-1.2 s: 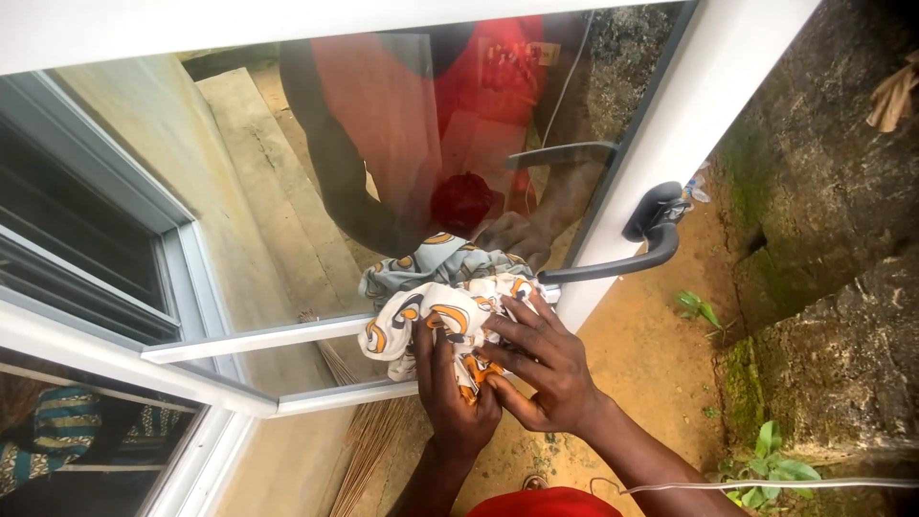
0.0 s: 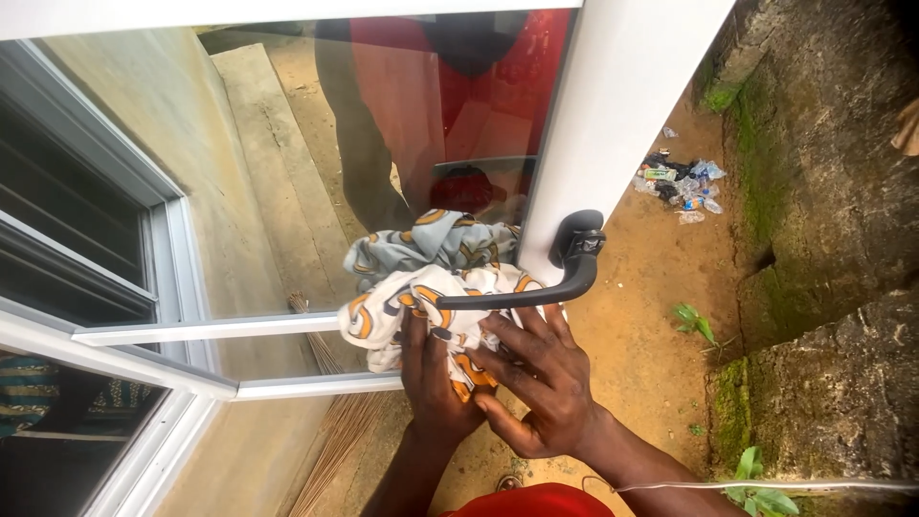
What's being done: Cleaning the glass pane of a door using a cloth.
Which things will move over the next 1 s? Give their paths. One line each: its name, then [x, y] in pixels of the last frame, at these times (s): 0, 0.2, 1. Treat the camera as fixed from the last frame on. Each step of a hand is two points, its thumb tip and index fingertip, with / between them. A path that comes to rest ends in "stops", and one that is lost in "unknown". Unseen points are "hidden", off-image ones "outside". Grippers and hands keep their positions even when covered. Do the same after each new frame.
white cloth with orange pattern: [438, 316] [416, 312] [313, 225]
left hand: [498, 372]/[439, 311] [476, 358]/[423, 303] [398, 264]/[312, 212]
right hand: [480, 398]/[475, 354] [472, 408]/[463, 360] [421, 391]/[414, 326]

